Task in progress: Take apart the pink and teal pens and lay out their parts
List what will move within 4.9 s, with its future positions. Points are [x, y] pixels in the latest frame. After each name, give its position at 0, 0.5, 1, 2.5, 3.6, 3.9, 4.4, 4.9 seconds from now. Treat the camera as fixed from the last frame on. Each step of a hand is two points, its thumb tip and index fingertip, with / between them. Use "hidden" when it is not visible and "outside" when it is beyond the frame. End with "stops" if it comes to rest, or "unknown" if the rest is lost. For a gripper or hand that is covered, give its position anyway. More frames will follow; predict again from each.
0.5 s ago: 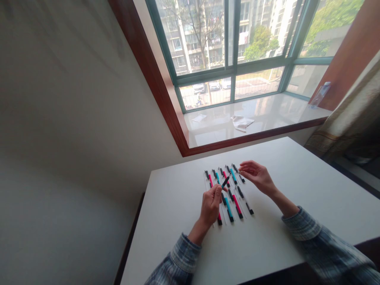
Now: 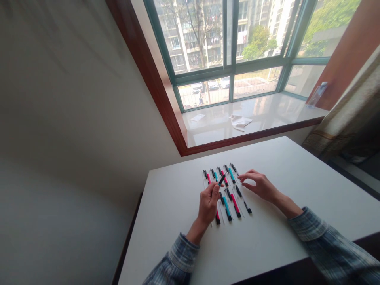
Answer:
teal pen barrel: [218, 186] [218, 186] [219, 186] [224, 189] [223, 190] [222, 190] [223, 191] [223, 196]
black pen grip section: [222, 180] [223, 180] [223, 180] [227, 186] [225, 185] [225, 183] [228, 180] [248, 170]
left hand: [219, 185]/[224, 187] [219, 186]/[225, 186] [219, 186]/[225, 187] [224, 189]/[227, 197] [222, 189]/[230, 194] [221, 188]/[229, 194] [220, 188]/[230, 197] [223, 191]/[230, 193]
right hand: [242, 184]/[237, 179] [242, 183]/[236, 178] [241, 184]/[237, 179] [229, 184]/[228, 177] [229, 183]/[227, 171] [230, 180]/[227, 169] [230, 179]/[230, 168] [249, 168]/[248, 163]

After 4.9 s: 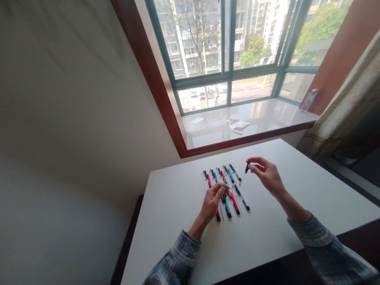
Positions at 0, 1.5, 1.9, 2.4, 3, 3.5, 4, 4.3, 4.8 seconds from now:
teal pen barrel: [224, 192] [224, 190] [223, 190] [224, 190] [224, 191] [226, 191] [226, 189] [217, 187] [216, 190]
black pen grip section: [248, 167] [246, 186] stops
thin white ink refill: hidden hidden hidden hidden hidden [233, 184] [241, 173] [231, 186] [230, 192]
right hand: [248, 166]/[247, 161] [252, 192]/[244, 177] [252, 192]/[244, 180] [250, 191]/[243, 181] [250, 193]/[243, 181] [238, 185]/[234, 182] [241, 172]/[239, 174] [233, 190]/[231, 190] [231, 197]/[230, 196]

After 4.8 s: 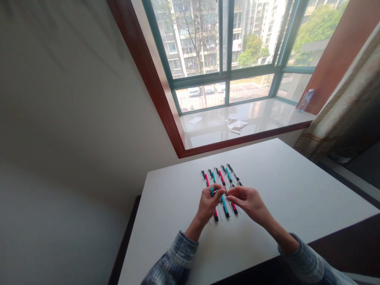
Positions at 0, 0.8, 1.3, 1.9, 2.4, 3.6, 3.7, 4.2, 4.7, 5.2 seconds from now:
teal pen barrel: [212, 192] [202, 188] stops
thin white ink refill: [226, 194] [256, 195] [255, 211] [254, 210] [253, 209] [249, 205] [248, 205] [247, 204] stops
left hand: [225, 189]/[224, 194] [214, 182]/[214, 185] [216, 184]/[214, 188] stops
right hand: [227, 199]/[226, 198] [268, 212]/[267, 208] [269, 230]/[265, 225] [269, 225]/[261, 223] [266, 225]/[260, 225] [261, 222]/[254, 221] [260, 221]/[253, 219] [254, 212]/[248, 210] [252, 209]/[246, 208] [253, 208]/[247, 203]

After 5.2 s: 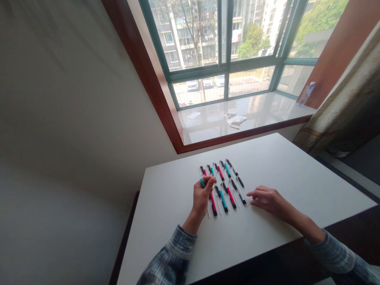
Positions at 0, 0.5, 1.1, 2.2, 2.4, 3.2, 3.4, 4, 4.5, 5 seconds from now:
teal pen barrel: [202, 183] [202, 183] [203, 183] [203, 183] [203, 184] [207, 186] [213, 190] [216, 192] [214, 189] [214, 189]
left hand: [216, 178]/[214, 181] [216, 178]/[215, 181] [216, 178]/[215, 181] [216, 178]/[215, 182] [216, 179]/[215, 182] [220, 181]/[222, 183] [228, 188]/[229, 191] [231, 191]/[233, 197] [229, 189]/[231, 186] [229, 189]/[230, 185]
right hand: [252, 202]/[246, 197] [249, 199]/[244, 193] [249, 205]/[243, 196] [249, 204]/[242, 196] [249, 204]/[242, 196] [245, 195]/[241, 191] [231, 195]/[226, 186] [232, 195]/[227, 191] [242, 185]/[239, 180] [242, 186]/[238, 182]

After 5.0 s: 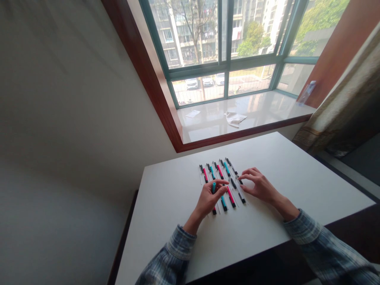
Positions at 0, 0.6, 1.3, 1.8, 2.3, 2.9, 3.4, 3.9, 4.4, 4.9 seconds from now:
teal pen barrel: [214, 188] [219, 187] [227, 182] [231, 179] [253, 188] [248, 189] [247, 189] [246, 192] stops
left hand: [228, 188]/[229, 184] [222, 181]/[224, 177] [219, 180]/[218, 178] [223, 184]/[222, 183] [223, 183]/[221, 183] [224, 183]/[222, 183] [224, 183]/[223, 183] [232, 190]/[231, 191] [222, 181]/[222, 179] [214, 176]/[213, 177]
right hand: [242, 185]/[238, 181] [226, 201]/[229, 192] [235, 186]/[235, 184] [240, 177]/[240, 175] [258, 195]/[259, 194] [252, 196]/[248, 193] [249, 196]/[246, 192] [236, 191]/[234, 189] [246, 183]/[243, 184] [244, 185]/[239, 188]

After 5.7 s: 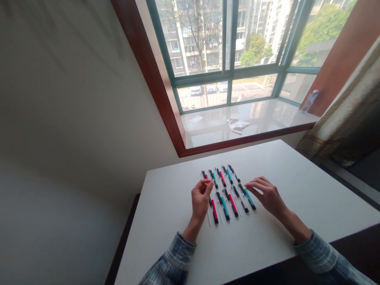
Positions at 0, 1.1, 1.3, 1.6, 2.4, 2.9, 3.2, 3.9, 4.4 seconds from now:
black pen grip section: [203, 174] [203, 174] [203, 174] [203, 174] [203, 174] [203, 174] [203, 174] [191, 169] [193, 173]
left hand: [214, 182]/[214, 184] [193, 172]/[192, 174] [193, 168]/[192, 170] [196, 171]/[195, 174] [195, 171]/[195, 173] [195, 171]/[195, 173] [194, 170]/[194, 173] [194, 169]/[192, 170] [196, 172]/[195, 171]
right hand: [249, 189]/[244, 188] [237, 155]/[237, 156] [236, 156]/[236, 158] [235, 157]/[235, 158] [206, 179]/[196, 166] [205, 181]/[197, 169] [206, 180]/[197, 170] [198, 171]/[194, 166] [201, 170]/[201, 173]

